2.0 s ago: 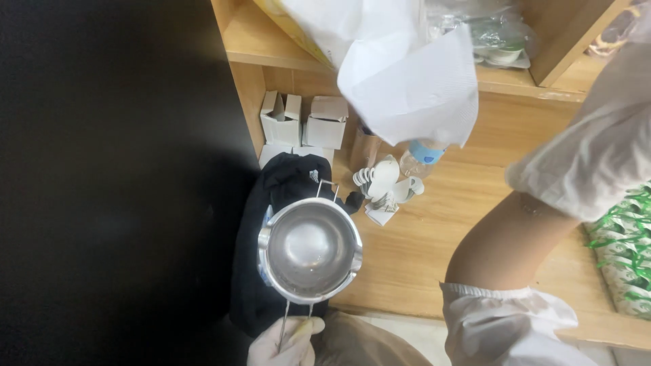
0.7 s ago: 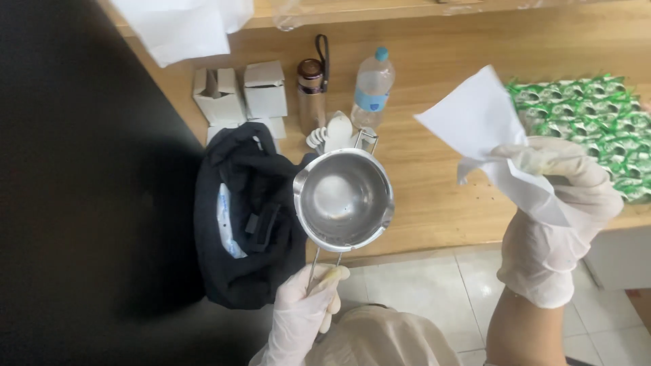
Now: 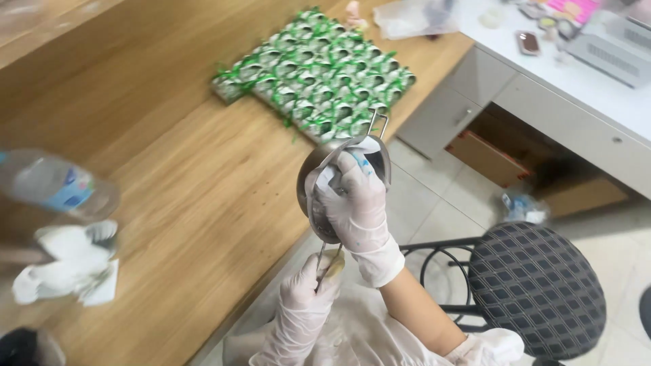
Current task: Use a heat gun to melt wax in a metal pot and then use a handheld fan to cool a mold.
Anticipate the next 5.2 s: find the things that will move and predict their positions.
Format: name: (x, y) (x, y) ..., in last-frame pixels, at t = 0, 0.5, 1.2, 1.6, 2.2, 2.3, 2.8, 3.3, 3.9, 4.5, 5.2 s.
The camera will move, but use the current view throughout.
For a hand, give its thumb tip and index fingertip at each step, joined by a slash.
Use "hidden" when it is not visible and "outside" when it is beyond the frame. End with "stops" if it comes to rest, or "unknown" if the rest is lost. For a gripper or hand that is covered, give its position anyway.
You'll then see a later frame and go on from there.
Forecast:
steel melting pot with wire handle: (336, 188) (429, 128) (511, 46) (534, 34) outside outside (429, 17) (406, 37) outside outside outside
white paper tissue: (336, 171) (408, 137) (466, 103) (501, 69) (516, 44) (506, 48) (476, 20) (500, 38) (500, 38) (500, 38) hidden
left hand: (338, 269)/(338, 259) (392, 179)/(395, 172) (470, 84)/(473, 75) (504, 65)/(502, 61) (493, 14)/(496, 22) (485, 21)/(486, 28) (437, 43)/(439, 49) (423, 69)/(422, 68) (457, 24)/(457, 27) outside outside
right hand: (330, 178)/(330, 159) (423, 131)/(419, 122) (480, 85)/(485, 77) (538, 40)/(532, 24) (540, 8)/(540, 10) (520, 18)/(524, 20) outside outside/(438, 5) outside outside outside

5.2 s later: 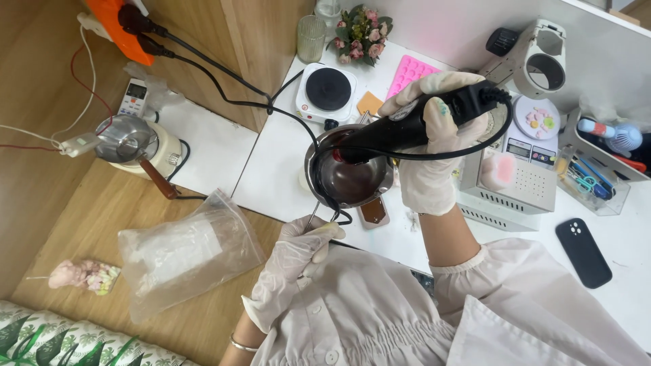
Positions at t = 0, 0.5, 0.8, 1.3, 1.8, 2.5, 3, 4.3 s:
steel melting pot with wire handle: (349, 167) (347, 167) (346, 168) (347, 167) (370, 162) (375, 158) (349, 155) (345, 160)
black heat gun with red nozzle: (417, 124) (416, 128) (409, 131) (405, 138) (415, 149) (428, 151) (419, 159) (413, 189)
left hand: (332, 227)/(335, 237) (334, 230)/(336, 241) (333, 232)/(334, 241) (336, 228)/(335, 240) (358, 217)/(347, 220) (368, 216)/(357, 224) (348, 216)/(342, 223) (342, 219)/(338, 225)
right hand: (431, 101)/(439, 93) (431, 108)/(437, 100) (425, 113)/(432, 103) (417, 119)/(424, 109) (412, 131)/(430, 117) (436, 127)/(448, 115) (440, 129)/(436, 123) (432, 169)/(437, 151)

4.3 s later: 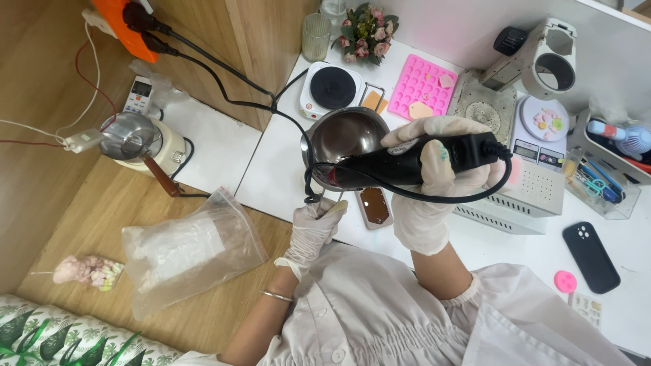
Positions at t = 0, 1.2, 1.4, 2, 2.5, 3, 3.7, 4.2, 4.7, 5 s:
steel melting pot with wire handle: (347, 148) (334, 148) (334, 147) (337, 148) (336, 147) (335, 147) (334, 145) stops
black heat gun with red nozzle: (415, 163) (403, 167) (402, 166) (405, 167) (413, 162) (413, 161) (415, 157) (417, 153) (412, 155) (411, 156)
left hand: (344, 208)/(339, 214) (325, 209)/(322, 209) (327, 207)/(321, 209) (330, 206)/(324, 209) stops
right hand: (434, 148)/(439, 131) (436, 156)/(452, 135) (434, 154)/(443, 140) (437, 158)/(446, 139) (443, 151)/(450, 132) (439, 148)/(447, 127) (438, 150)/(451, 125) (414, 146)/(441, 133) (435, 145)/(446, 125) (435, 145)/(447, 125)

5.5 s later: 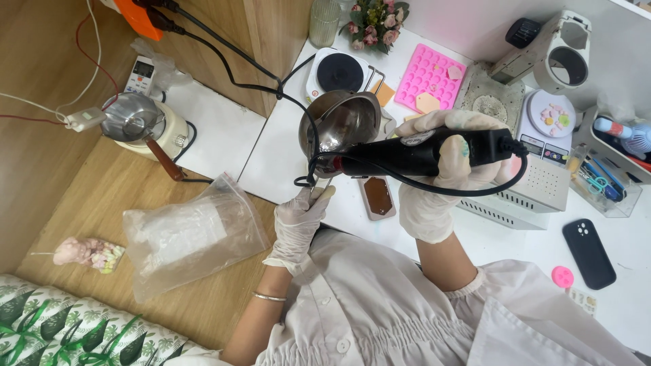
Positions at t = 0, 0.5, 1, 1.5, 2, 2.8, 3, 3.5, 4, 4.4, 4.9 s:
steel melting pot with wire handle: (340, 133) (339, 132) (335, 126) (331, 124) (331, 123) (329, 124) (329, 125) (330, 130) (330, 132) (329, 132) (333, 135)
black heat gun with red nozzle: (423, 154) (424, 155) (441, 124) (432, 107) (423, 107) (418, 103) (419, 103) (415, 96) (412, 92) (406, 93) (392, 80)
left hand: (333, 194)/(325, 195) (333, 193)/(324, 195) (330, 191)/(317, 196) (334, 191)/(317, 201) (331, 189)/(313, 197) (332, 189)/(317, 199) (332, 189)/(316, 199) (333, 192)/(318, 203) (338, 194)/(328, 210) (338, 195)/(328, 207) (338, 194)/(333, 205)
right hand: (455, 143)/(462, 123) (455, 145)/(462, 126) (468, 110)/(476, 96) (452, 81)/(454, 74) (444, 80)/(447, 74) (433, 77)/(439, 68) (427, 76)/(439, 69) (421, 71)/(436, 62) (417, 74)/(428, 61) (403, 71)/(417, 61) (385, 68)/(403, 53)

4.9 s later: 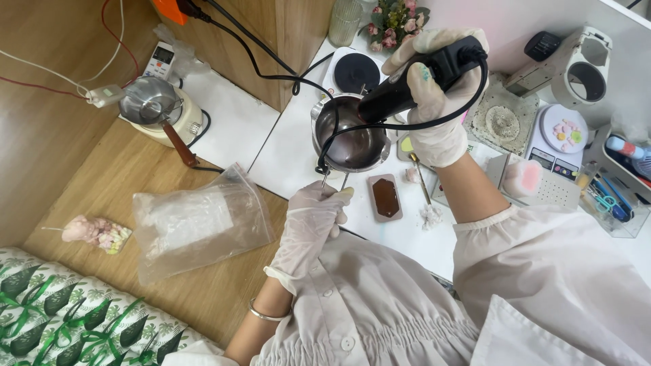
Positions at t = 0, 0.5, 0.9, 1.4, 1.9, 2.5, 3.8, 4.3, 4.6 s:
steel melting pot with wire handle: (350, 133) (356, 138) (358, 138) (357, 135) (352, 137) (343, 131) (335, 128) (350, 133) (355, 128)
black heat gun with red nozzle: (417, 81) (411, 80) (408, 83) (406, 81) (408, 82) (401, 85) (405, 77) (407, 74) (415, 71)
right hand: (411, 68)/(431, 54) (404, 68)/(418, 49) (404, 67)/(415, 52) (419, 59)/(428, 38) (397, 73)/(413, 55) (386, 76)/(404, 50) (395, 52)/(403, 42) (405, 44)/(412, 30) (437, 33)/(431, 29)

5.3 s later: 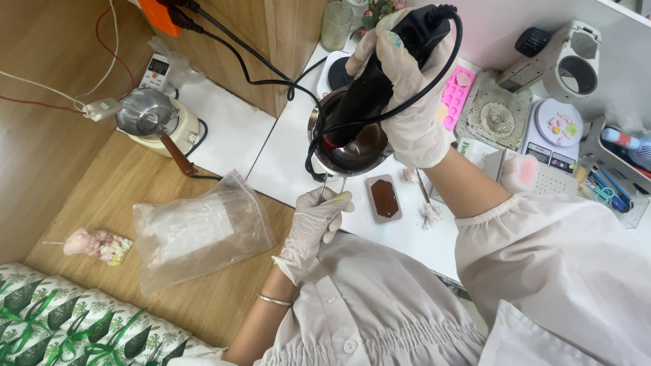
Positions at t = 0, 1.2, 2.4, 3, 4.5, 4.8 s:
steel melting pot with wire handle: (351, 132) (354, 131) (352, 123) (344, 121) hidden (215, 250)
black heat gun with red nozzle: (384, 78) (390, 85) (413, 84) (422, 72) (273, 136) (259, 147)
right hand: (384, 37)/(377, 48) (388, 49)/(379, 53) (416, 53)/(413, 51) (415, 50)/(417, 43) (314, 92)/(308, 95) (299, 126)/(292, 128)

